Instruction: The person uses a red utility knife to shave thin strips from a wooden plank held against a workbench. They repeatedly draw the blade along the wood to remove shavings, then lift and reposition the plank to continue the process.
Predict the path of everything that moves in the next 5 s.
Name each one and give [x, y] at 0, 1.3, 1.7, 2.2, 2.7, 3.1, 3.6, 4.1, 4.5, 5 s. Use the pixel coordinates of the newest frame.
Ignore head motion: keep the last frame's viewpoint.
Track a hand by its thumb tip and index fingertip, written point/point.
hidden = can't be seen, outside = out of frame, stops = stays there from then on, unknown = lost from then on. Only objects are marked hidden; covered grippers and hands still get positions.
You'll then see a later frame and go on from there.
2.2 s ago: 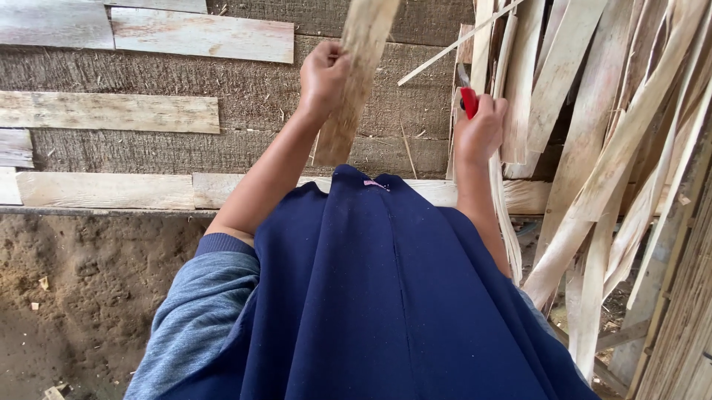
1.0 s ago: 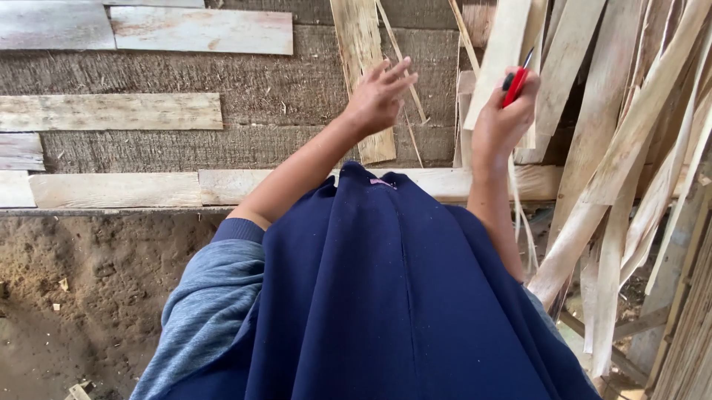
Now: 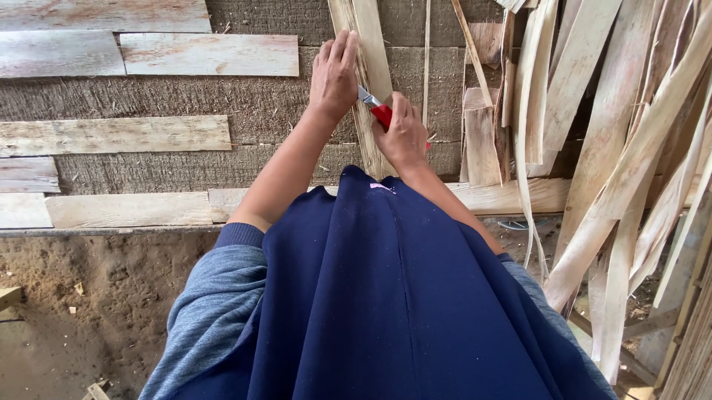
red utility knife: [380, 112] [374, 117] [388, 113] [393, 110] [393, 109] [401, 48] outside outside [377, 46] [382, 65]
narrow pale straight wood slat: [374, 58] [374, 69] [374, 68] [374, 71] [373, 67] [371, 53] [363, 29] [364, 43] [368, 59] [371, 65]
left hand: [341, 68]/[352, 33] [363, 73]/[363, 36] [353, 64]/[362, 34] [354, 64]/[363, 30] [371, 84]/[364, 33] [372, 86]/[362, 17] [372, 85]/[364, 17] [366, 86]/[365, 14] [367, 87]/[363, 16] [371, 99]/[363, 30]
right hand: [374, 116]/[390, 100] [365, 120]/[387, 94] [389, 120]/[389, 96] [395, 121]/[388, 93] [396, 121]/[389, 93] [389, 58]/[395, 53] outside [366, 15]/[377, 3] [379, 74]/[383, 60] [368, 93]/[388, 79]

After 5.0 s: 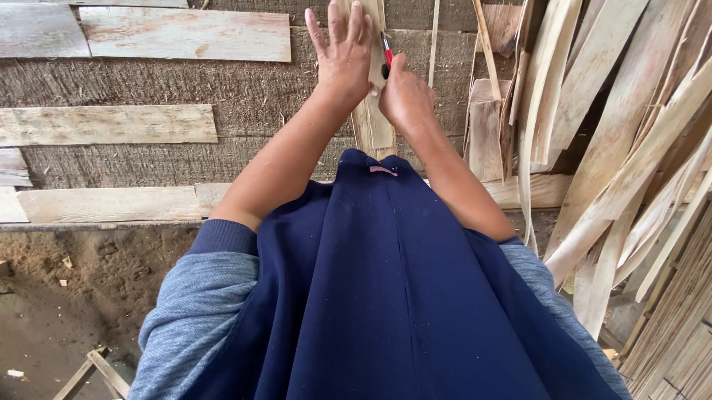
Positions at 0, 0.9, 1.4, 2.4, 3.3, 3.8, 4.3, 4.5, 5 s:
red utility knife: [388, 58] [394, 118] [397, 156] [394, 139] stops
narrow pale straight wood slat: [376, 56] [382, 78] [383, 83] [376, 68] [378, 78] [378, 76] [378, 101] stops
left hand: [375, 93]/[368, 15] [385, 123]/[369, 42] [388, 126]/[371, 42] [374, 120]/[374, 68] [362, 104]/[362, 102] [377, 101]/[374, 96] [376, 119]/[361, 110] [358, 135]/[392, 97] [358, 141]/[390, 99]
right hand: [372, 89]/[394, 74] [411, 151]/[401, 119] [409, 189]/[403, 166] [399, 164]/[401, 151] stops

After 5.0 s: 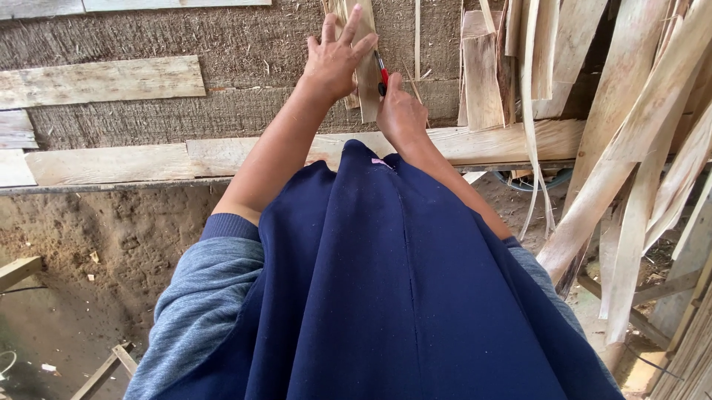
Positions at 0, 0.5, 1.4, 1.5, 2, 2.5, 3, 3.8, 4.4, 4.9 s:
red utility knife: [384, 78] [384, 78] [383, 77] [381, 77] [378, 84] [383, 112] [395, 113] [394, 80] [389, 63] [379, 49]
wide brown-speckled wood plank: [340, 24] [340, 24] [340, 24] [340, 24] [340, 24] [340, 24] [340, 24] [342, 20] [363, 5] outside
narrow pale straight wood slat: [365, 38] [365, 42] [366, 48] [365, 46] [365, 51] [366, 53] [362, 44] [375, 19] outside outside
left hand: [344, 85]/[375, 36] [349, 90]/[357, 20] [357, 87]/[357, 28] [363, 90]/[358, 24] [358, 86]/[358, 26] [376, 96]/[362, 19] [348, 82]/[358, 19] [334, 52]/[326, 23] [345, 3]/outside [355, 8]/[350, 10]
right hand: [389, 100]/[392, 91] [394, 105]/[392, 91] [389, 101]/[393, 88] [391, 102]/[392, 88] [392, 115]/[386, 94] [382, 147]/[387, 124] [395, 132]/[402, 117] [381, 94]/[403, 89] [384, 79]/[395, 70] [368, 68]/[389, 53]

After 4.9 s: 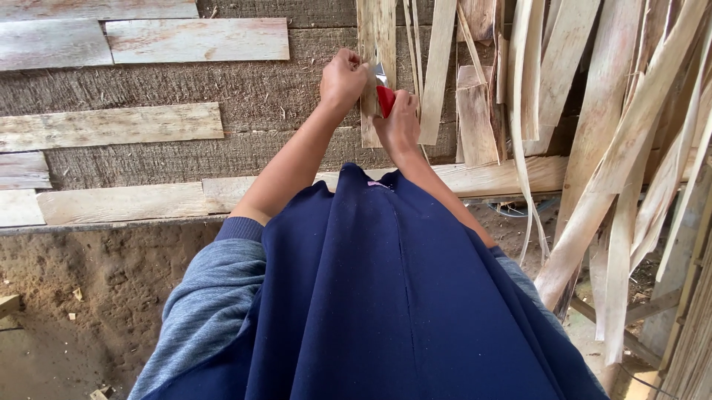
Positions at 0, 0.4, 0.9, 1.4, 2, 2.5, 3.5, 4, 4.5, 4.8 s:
red utility knife: [385, 98] [377, 112] [449, 52] outside outside outside [395, 73] [404, 97] [330, 125] [258, 125]
wide brown-speckled wood plank: [377, 50] [376, 42] [363, 37] [416, 11] outside outside [307, 93] [280, 158] [213, 179] [120, 150]
left hand: [365, 65]/[360, 66] [365, 25]/[341, 3] outside [393, 12]/[390, 29] [389, 15]/[380, 27] [376, 13]/[379, 28] [284, 36]/[276, 47] [268, 97]/[276, 79] [214, 111]/[228, 98] [148, 96]/[160, 81]
right hand: [375, 113]/[394, 102] [384, 132]/[387, 109] [432, 42]/[442, 40] outside outside outside [374, 96]/[379, 82] [379, 107]/[380, 99] [318, 149]/[327, 118] [254, 146]/[254, 109]

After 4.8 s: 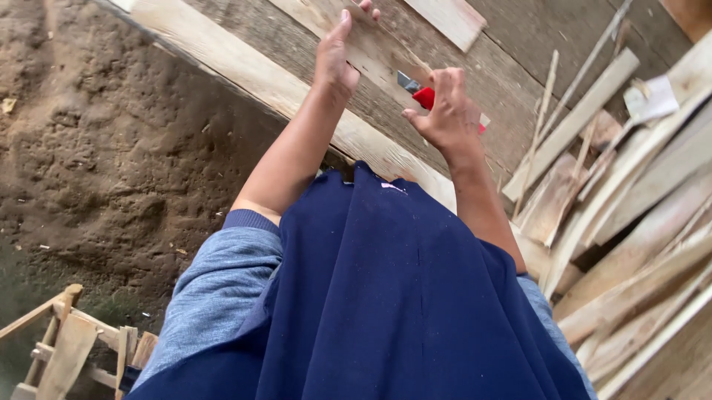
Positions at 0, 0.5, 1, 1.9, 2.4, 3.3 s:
red utility knife: [424, 97] [335, 1] outside outside [365, 16] [369, 2]
wide brown-speckled wood plank: [373, 47] outside outside outside outside outside
left hand: [348, 9]/[368, 4] outside outside outside outside outside
right hand: [403, 112]/[432, 82] [314, 24]/outside outside outside [345, 14]/[364, 14] [349, 3]/outside

